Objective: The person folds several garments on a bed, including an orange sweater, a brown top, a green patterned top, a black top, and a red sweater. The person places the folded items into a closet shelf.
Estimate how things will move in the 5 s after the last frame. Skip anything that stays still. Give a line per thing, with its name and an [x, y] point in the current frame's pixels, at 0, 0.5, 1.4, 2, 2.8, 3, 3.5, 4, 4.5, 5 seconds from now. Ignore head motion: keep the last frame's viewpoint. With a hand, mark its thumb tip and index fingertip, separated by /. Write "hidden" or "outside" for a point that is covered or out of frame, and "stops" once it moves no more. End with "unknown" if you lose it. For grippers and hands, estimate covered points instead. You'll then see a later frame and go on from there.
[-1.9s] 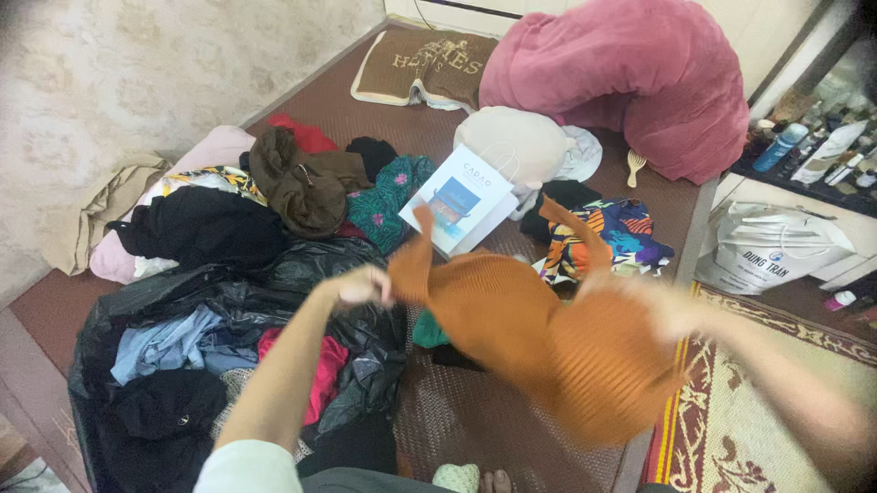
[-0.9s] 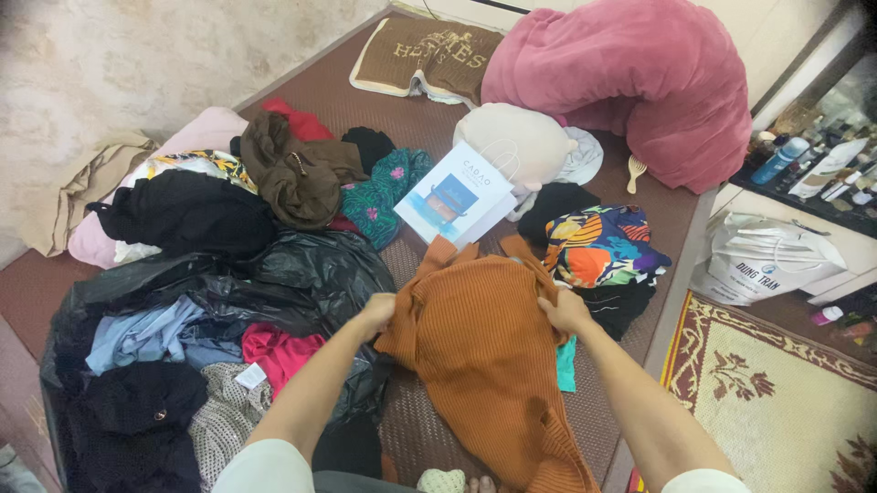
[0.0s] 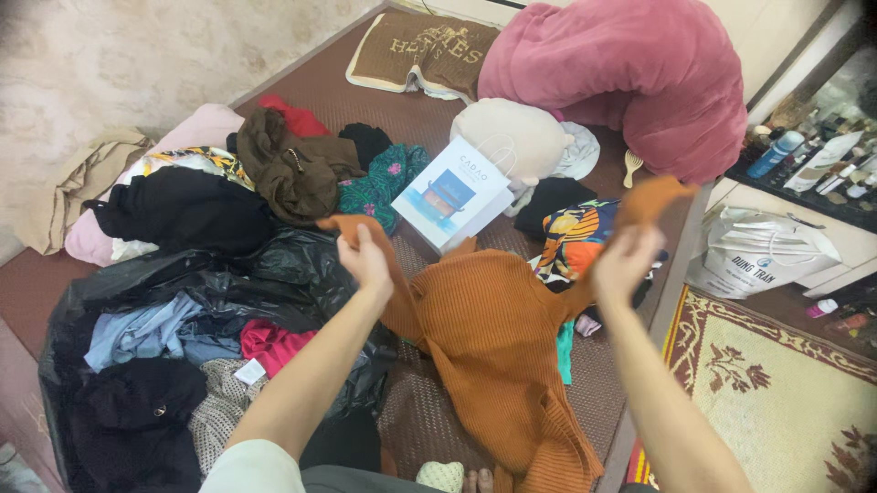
orange ribbed sweater: [496, 349] [497, 357] [497, 351] [497, 359] [499, 368] [500, 371] [504, 343] [495, 379] [501, 357] [491, 348]
left hand: [358, 223]/[360, 222] [481, 277]/[481, 249] [447, 275]/[436, 268] [457, 256]/[460, 258] [459, 309]/[447, 277] [447, 335]/[445, 308] [466, 246]/[481, 229] [476, 327]/[480, 296] [479, 314]/[487, 282] [469, 295]/[492, 271]
right hand: [624, 234]/[629, 226] [507, 309]/[498, 307] [509, 314]/[508, 276] [505, 319]/[503, 285] [499, 310]/[506, 256] [498, 324]/[503, 294] [542, 260]/[535, 235] [524, 327]/[525, 305] [544, 325]/[533, 289] [531, 304]/[525, 284]

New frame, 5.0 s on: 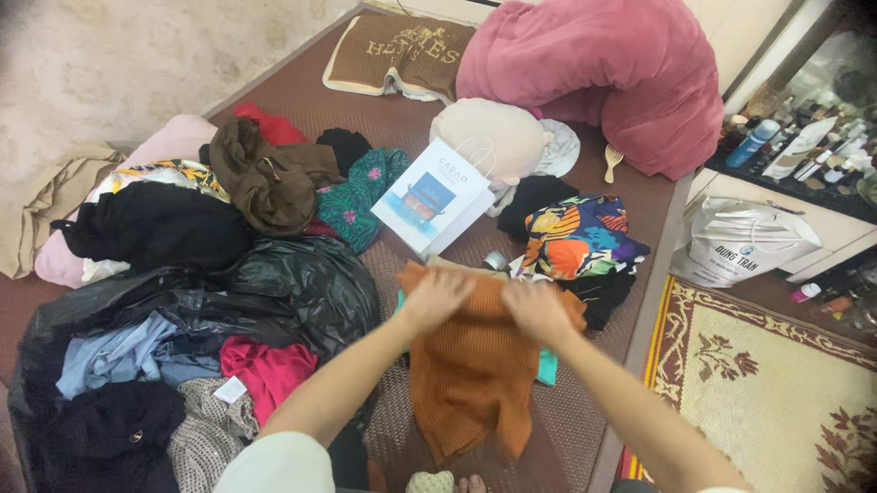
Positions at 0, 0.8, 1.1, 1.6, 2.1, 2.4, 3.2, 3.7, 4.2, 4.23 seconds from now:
orange ribbed sweater: [477, 356] [481, 371] [474, 311] [465, 343] [472, 350] [484, 305] [475, 317] [478, 290] [467, 216] [468, 211]
left hand: [452, 304]/[474, 278] [446, 339]/[459, 318] [449, 258]/[461, 227] [454, 315]/[453, 286] [451, 329]/[464, 285] [448, 284]/[462, 250] [438, 349]/[454, 293] [468, 334]/[462, 263] [450, 243]/[456, 180] [449, 241]/[456, 170]
right hand: [516, 309]/[508, 289] [518, 352]/[497, 311] [519, 276]/[507, 239] [492, 316]/[488, 288] [501, 346]/[500, 302] [514, 298]/[511, 253] [486, 359]/[487, 299] [505, 301]/[481, 261] [570, 216]/[517, 160] [577, 206]/[521, 147]

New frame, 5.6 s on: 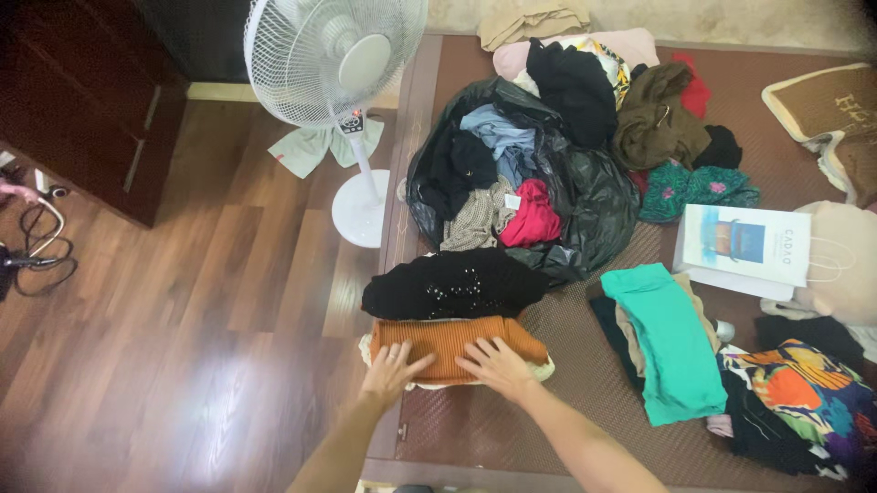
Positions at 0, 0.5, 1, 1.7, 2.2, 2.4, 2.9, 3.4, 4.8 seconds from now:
orange ribbed sweater: [449, 349] [452, 345] [481, 345] stops
brown top: [658, 123] [658, 123] [658, 123] [658, 123] [658, 123] [658, 123] [658, 123] [707, 82] outside
left hand: [405, 378]/[437, 349] [408, 377]/[443, 350] [423, 399]/[446, 362] [666, 243]/[650, 224] [722, 152]/[710, 141] [695, 132]/[684, 124] [649, 142]/[641, 132] [693, 85]/[689, 79] outside
right hand: [491, 376]/[457, 355] [497, 375]/[460, 358] [519, 398]/[502, 371] outside outside outside [777, 262]/[789, 253] [771, 286]/[777, 278] outside

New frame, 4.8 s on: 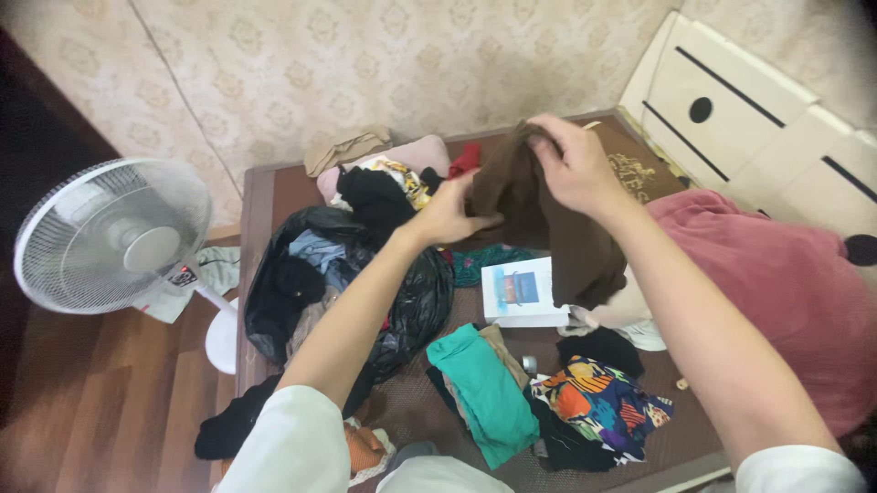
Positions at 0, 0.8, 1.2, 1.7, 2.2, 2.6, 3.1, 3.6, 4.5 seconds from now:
brown top: [548, 212] [574, 245] [512, 242] [529, 199] [524, 205] [536, 241] [521, 424] [490, 417] [491, 403]
left hand: [492, 221]/[491, 181] [551, 199]/[556, 138] [540, 125]/[527, 133] [437, 131]/[460, 110] [443, 124]/[441, 115] [425, 165]/[429, 150] [407, 293]/[429, 303] [460, 324]/[463, 323] [479, 315]/[485, 319]
right hand: [531, 141]/[524, 124] [582, 193]/[578, 189] [577, 211]/[571, 181] [650, 151]/[637, 144] [628, 184]/[646, 155] [661, 267]/[643, 239] [705, 472]/[667, 399] [564, 419]/[555, 401] [522, 378]/[538, 379]

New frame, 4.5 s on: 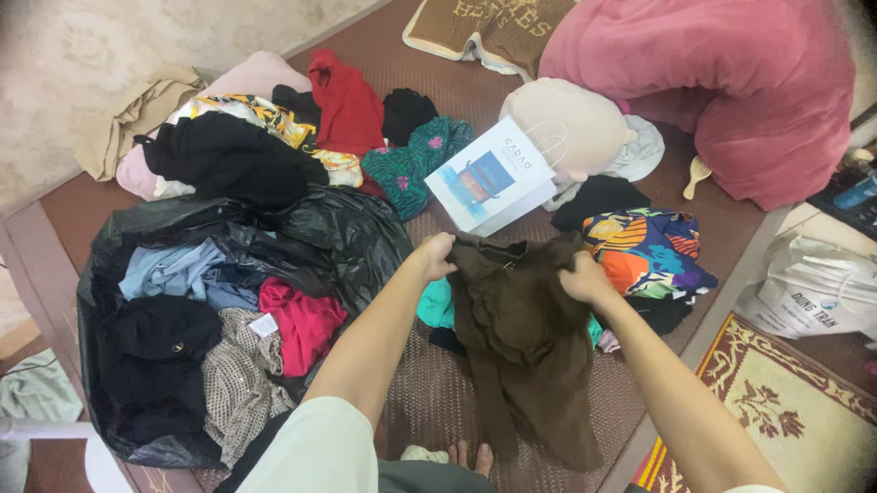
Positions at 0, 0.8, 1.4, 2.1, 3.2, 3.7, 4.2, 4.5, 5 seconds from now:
brown top: [523, 329] [521, 326] [524, 332] [514, 338] [516, 303] [506, 327] [509, 331] [515, 301] [504, 293]
left hand: [453, 236]/[462, 237] [439, 246]/[452, 241] [460, 263]/[463, 239] [451, 299]/[463, 288] [473, 242]/[476, 219] [464, 319]/[446, 303] [469, 305]/[470, 268] [483, 264]/[492, 244] [469, 312]/[465, 294]
right hand: [555, 274]/[570, 265] [550, 272]/[560, 215] [550, 269]/[541, 249] [540, 299]/[523, 284] [562, 260]/[564, 241] [533, 331]/[536, 313] [530, 314]/[532, 275] [551, 284]/[542, 271] [545, 333]/[526, 292]

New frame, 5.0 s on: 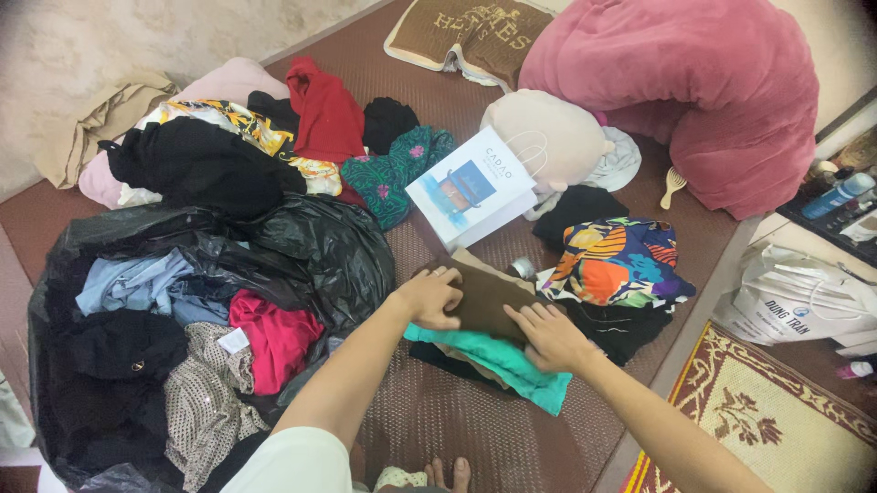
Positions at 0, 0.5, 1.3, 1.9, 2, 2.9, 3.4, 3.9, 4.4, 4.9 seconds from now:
brown top: [486, 304] [491, 308] [498, 329] [480, 322] [480, 322] [480, 322] [480, 322] [480, 322] [480, 322] hidden
green patterned top: [393, 171] [393, 171] [393, 171] [393, 171] [393, 171] [399, 147] [370, 149] [463, 127] [520, 152] [469, 346]
left hand: [450, 325]/[446, 306] [461, 302]/[441, 274] [470, 298]/[475, 262] [434, 251]/[427, 228] [410, 231]/[402, 210] [379, 150]/[359, 139] [374, 62]/[354, 57] outside [306, 26]/[336, 62] [386, 341]/[380, 348]
right hand: [527, 345]/[508, 303] [517, 323]/[536, 299] [514, 311]/[514, 289] [470, 359]/[470, 304] [470, 358]/[468, 303] [472, 353]/[468, 301] [468, 302]/[479, 270] [477, 149]/[492, 117] [643, 59]/[648, 66] [515, 402]/[513, 373]

